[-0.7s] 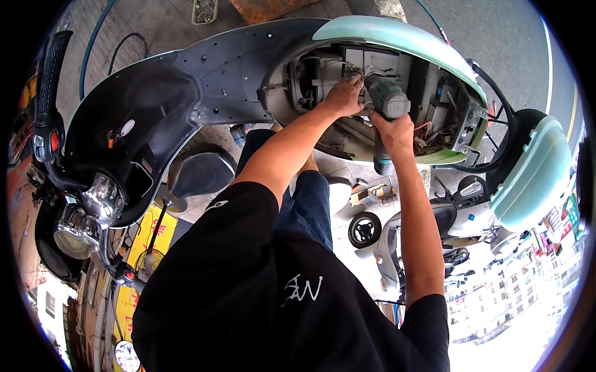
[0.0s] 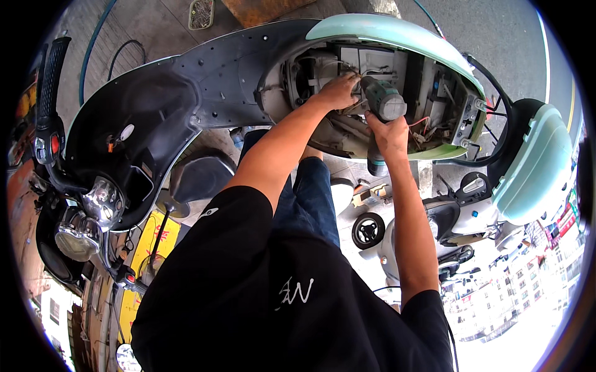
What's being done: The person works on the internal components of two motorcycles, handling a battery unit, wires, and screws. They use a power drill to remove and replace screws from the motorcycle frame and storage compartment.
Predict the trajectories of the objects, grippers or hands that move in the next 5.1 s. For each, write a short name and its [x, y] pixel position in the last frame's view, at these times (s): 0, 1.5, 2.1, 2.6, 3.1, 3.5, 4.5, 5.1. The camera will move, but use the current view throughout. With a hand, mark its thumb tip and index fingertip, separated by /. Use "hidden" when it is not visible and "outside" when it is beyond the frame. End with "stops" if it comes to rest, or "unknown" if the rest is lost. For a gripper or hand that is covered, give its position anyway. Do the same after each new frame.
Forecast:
teal cordless power drill: [384, 100] [416, 166] [406, 171] [405, 172] [403, 173] [410, 177] [299, 184] [232, 193]
thin grey battery wire: hidden [380, 109] [349, 108] [348, 122] [348, 123] [381, 120] [390, 93] [358, 105]
left hand: [356, 98]/[356, 76] [376, 101]/[376, 100] [334, 126]/[333, 120] [330, 139]/[330, 131] [329, 138]/[336, 127] [372, 117]/[374, 109] [314, 126]/[330, 147] [233, 144]/[250, 155]
right hand: [369, 112]/[375, 113] [399, 181]/[402, 172] [392, 189]/[393, 176] [390, 189]/[393, 176] [388, 191]/[391, 176] [393, 195]/[396, 189] [373, 113]/[373, 111] [385, 111]/[390, 107]

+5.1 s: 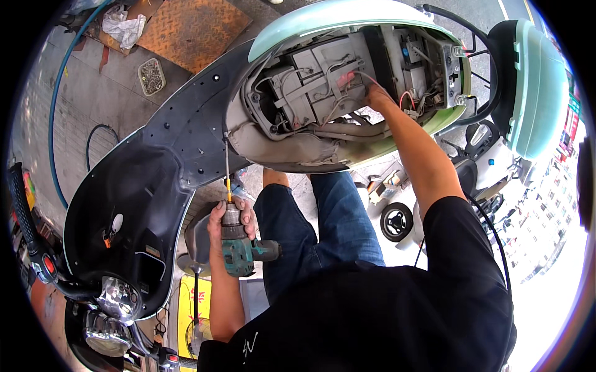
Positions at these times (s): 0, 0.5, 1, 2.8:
left hand: [220, 202]/[241, 207] [234, 202]/[253, 209] [230, 203]/[250, 210] [226, 205]/[243, 210]
right hand: [364, 100]/[367, 94] [358, 103]/[366, 96] [351, 100]/[360, 96] [367, 105]/[365, 98]

